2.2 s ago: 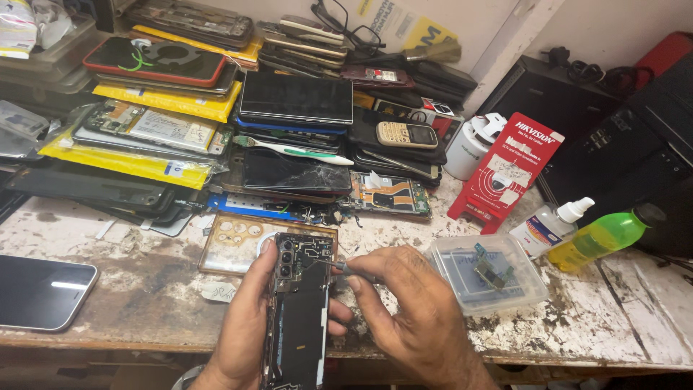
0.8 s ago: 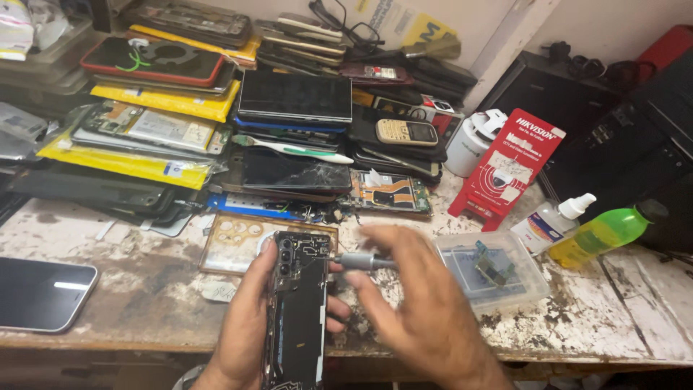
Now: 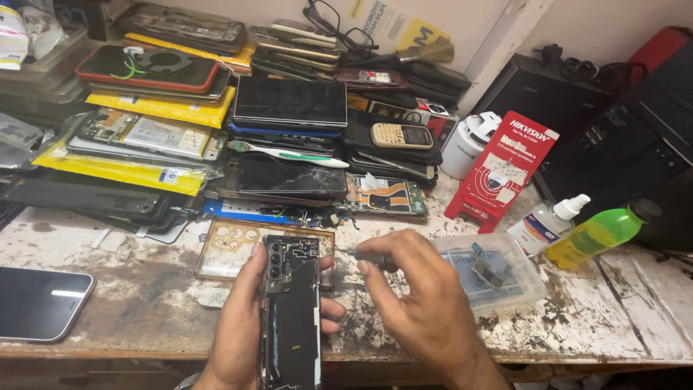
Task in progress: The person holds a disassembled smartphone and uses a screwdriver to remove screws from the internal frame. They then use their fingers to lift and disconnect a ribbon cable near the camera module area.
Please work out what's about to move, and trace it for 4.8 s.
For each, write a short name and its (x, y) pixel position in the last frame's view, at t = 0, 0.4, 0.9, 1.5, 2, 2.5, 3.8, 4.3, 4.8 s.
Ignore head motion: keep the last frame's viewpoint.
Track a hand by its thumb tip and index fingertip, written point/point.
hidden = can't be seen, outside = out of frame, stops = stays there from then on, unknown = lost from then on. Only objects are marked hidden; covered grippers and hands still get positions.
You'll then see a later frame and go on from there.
small grey screwdriver: (370, 258) (359, 266) (361, 274) (359, 272) (356, 268) (360, 261) (358, 263) (362, 258) (356, 257)
left hand: (257, 250)/(330, 262) (266, 243)/(335, 263) (256, 246)/(334, 260) (262, 249)/(336, 261) (262, 251)/(337, 270) (261, 251)/(334, 268) (261, 245)/(332, 256) (262, 248)/(343, 261) (268, 247)/(344, 263)
right hand: (365, 268)/(365, 252) (360, 279)/(360, 264) (364, 284)/(363, 267) (364, 283)/(362, 266) (356, 284)/(359, 254) (363, 273)/(361, 239) (359, 272)/(358, 258) (362, 270)/(363, 253) (361, 261)/(366, 250)

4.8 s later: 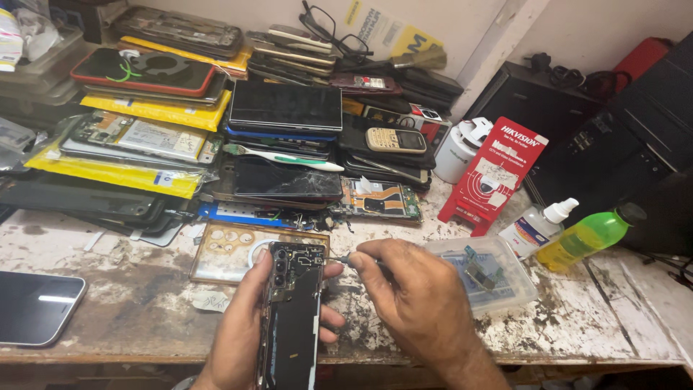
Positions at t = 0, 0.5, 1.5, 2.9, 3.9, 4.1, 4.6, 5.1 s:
right hand: (356, 264)/(361, 252) (357, 260)/(359, 238) (359, 259)/(361, 234) (349, 273)/(352, 254) (347, 263)/(347, 238) (353, 258)/(351, 232) (357, 256)/(348, 222) (345, 264)/(346, 239)

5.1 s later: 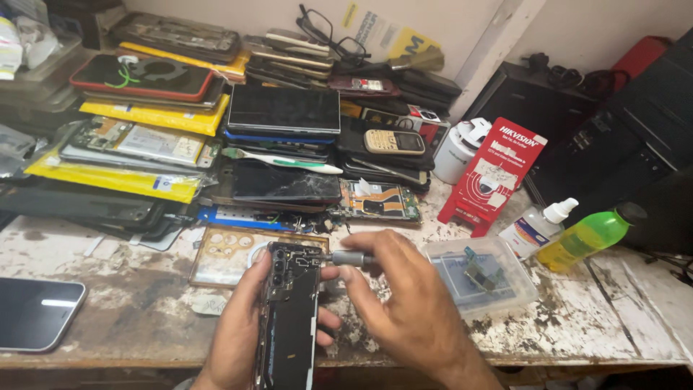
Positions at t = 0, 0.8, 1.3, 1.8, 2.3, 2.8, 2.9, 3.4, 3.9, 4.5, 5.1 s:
small grey screwdriver: (349, 258) (348, 264) (348, 264) (359, 253) (356, 268) (340, 277) (340, 277) (342, 270) (342, 268) (340, 269) (350, 259)
left hand: (261, 255)/(335, 268) (260, 250)/(333, 267) (259, 255)/(334, 266) (254, 251)/(327, 263) (261, 252)/(327, 265) (264, 257)/(328, 281) (264, 256)/(328, 281) (269, 255)/(328, 277) (268, 253)/(327, 277) (267, 252)/(329, 276) (259, 250)/(330, 271)
right hand: (345, 267)/(346, 242) (344, 273)/(343, 255) (341, 272)/(340, 255) (354, 262)/(353, 249) (355, 282)/(352, 266) (335, 288)/(334, 267) (336, 288)/(334, 267) (334, 278)/(333, 248) (338, 282)/(342, 237) (339, 277)/(342, 236) (359, 274)/(346, 258)

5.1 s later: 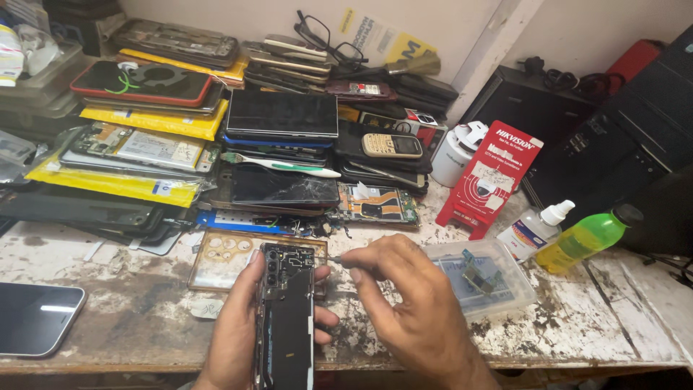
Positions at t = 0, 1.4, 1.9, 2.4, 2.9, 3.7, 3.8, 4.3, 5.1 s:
small grey screwdriver: (348, 262) (325, 275) (327, 273) (328, 272) (326, 272) (335, 267) (345, 267) (328, 266) (329, 265)
right hand: (357, 277)/(344, 261) (333, 278)/(328, 264) (338, 277)/(333, 264) (338, 273)/(333, 261) (338, 274)/(333, 262) (343, 274)/(342, 263) (354, 274)/(353, 261) (338, 273)/(333, 258) (330, 275)/(328, 246)

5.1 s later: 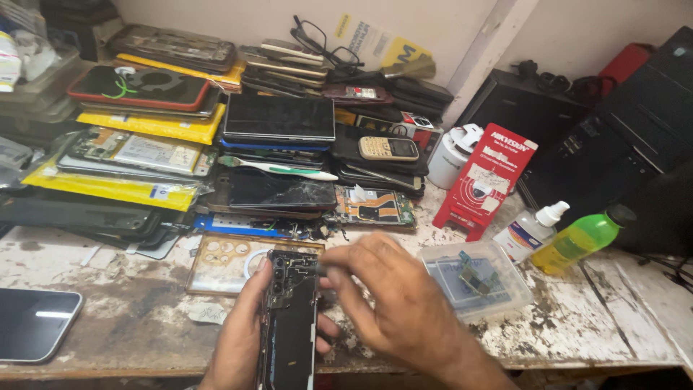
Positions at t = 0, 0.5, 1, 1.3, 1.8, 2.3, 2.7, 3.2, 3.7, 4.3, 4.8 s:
small grey screwdriver: (327, 268) (329, 264) (332, 263) (330, 268) (344, 265) (344, 258) (327, 259) (328, 256) (332, 250) (326, 252) (325, 252)
left hand: (263, 261)/(330, 281) (259, 261)/(325, 278) (259, 260)/(323, 283) (259, 260)/(327, 282) (258, 257)/(328, 270) (259, 257)/(321, 261) (263, 262)/(331, 277) stops
right hand: (328, 277)/(326, 249) (335, 274)/(328, 234) (332, 277)/(334, 240) (339, 280)/(331, 259) (345, 274)/(344, 261) (345, 270)/(341, 251) (329, 270)/(325, 251) (321, 276)/(326, 238) (328, 260)/(327, 225) (321, 259)/(327, 223) (323, 263)/(326, 238)

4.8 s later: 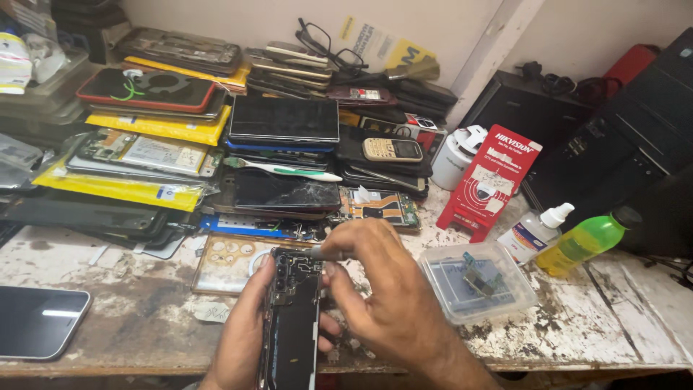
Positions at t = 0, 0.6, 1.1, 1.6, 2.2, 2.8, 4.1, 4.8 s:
right hand: (327, 263)/(329, 239) (337, 273)/(325, 255) (326, 261)/(330, 232) (348, 271)/(340, 253) (334, 271)/(328, 251) (331, 269)/(328, 248) (331, 269)/(329, 249) (324, 262)/(324, 228)

